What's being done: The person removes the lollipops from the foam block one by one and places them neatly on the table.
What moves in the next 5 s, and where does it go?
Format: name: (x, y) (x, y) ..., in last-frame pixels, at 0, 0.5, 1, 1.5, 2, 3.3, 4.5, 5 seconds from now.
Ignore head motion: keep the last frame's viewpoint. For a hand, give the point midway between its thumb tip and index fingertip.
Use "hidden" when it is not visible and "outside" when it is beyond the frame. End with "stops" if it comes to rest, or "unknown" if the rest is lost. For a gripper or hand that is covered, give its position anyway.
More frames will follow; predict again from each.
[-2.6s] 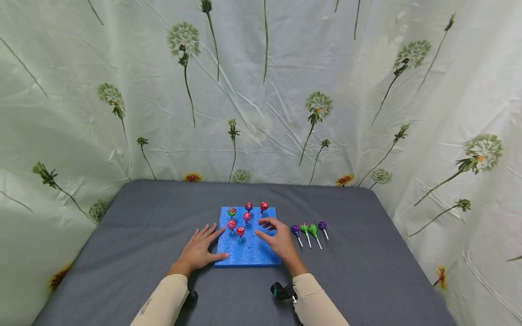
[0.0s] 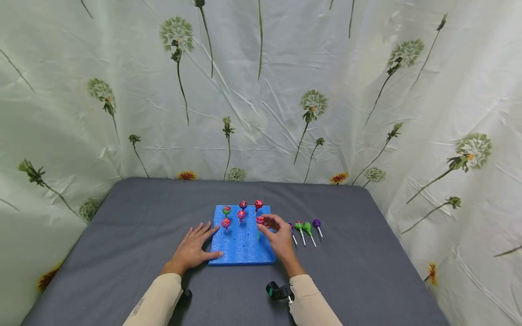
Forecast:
red lollipop with green stick: (260, 221) (280, 217) (299, 217) (314, 220) (327, 219) (328, 226) stops
right hand: (257, 222) (278, 218) (297, 219) (312, 222) (326, 220) (326, 225) (315, 219) (294, 217)

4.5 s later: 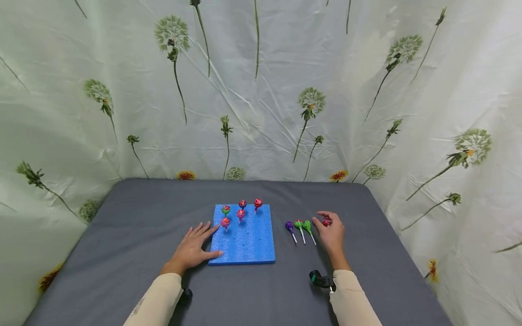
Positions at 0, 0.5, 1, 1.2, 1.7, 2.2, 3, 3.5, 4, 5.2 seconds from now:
pink lollipop: (225, 223) (225, 223) (225, 223) (225, 223) (225, 223) (225, 223) (224, 224) (228, 221) (242, 221) (286, 219)
right hand: (314, 217) (293, 216) (267, 219) (258, 220) (232, 225) (221, 225) (218, 224) (224, 222) (238, 223) (283, 220)

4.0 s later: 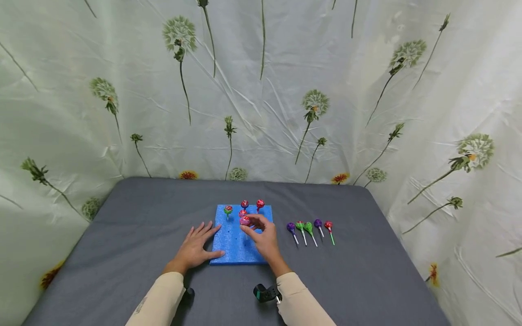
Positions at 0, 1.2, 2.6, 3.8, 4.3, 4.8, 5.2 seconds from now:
pink lollipop: (245, 221) (288, 219) (340, 220) (340, 225) stops
right hand: (241, 223) (286, 221) (339, 220) (340, 225) (340, 225) (346, 222) (338, 222)

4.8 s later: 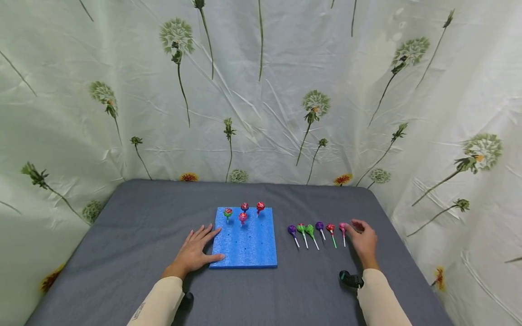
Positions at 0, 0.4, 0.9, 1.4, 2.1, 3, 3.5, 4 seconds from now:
right hand: (349, 225) (339, 224) (321, 222) (303, 218) (277, 211) (257, 208) stops

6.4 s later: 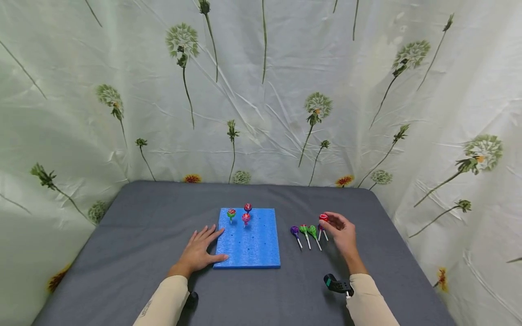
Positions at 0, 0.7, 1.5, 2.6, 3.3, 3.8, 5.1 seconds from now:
red lollipop with white stick: (323, 218) (348, 223) (361, 226) (356, 229) stops
right hand: (322, 219) (347, 225) (360, 227) (356, 230) (358, 225) (340, 224) (288, 217)

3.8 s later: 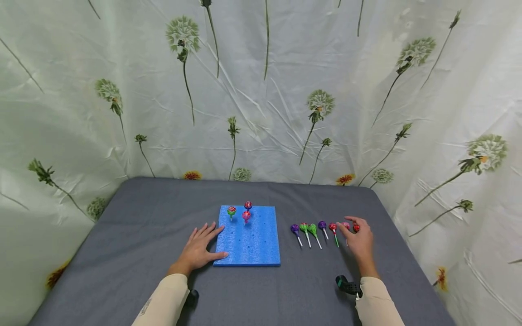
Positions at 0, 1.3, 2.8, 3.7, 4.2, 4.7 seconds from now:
pink lollipop: (246, 216) (246, 216) (246, 216) (246, 217) (248, 214) (257, 213)
right hand: (341, 223) (289, 216) (243, 217) (242, 218) (243, 216) (252, 213)

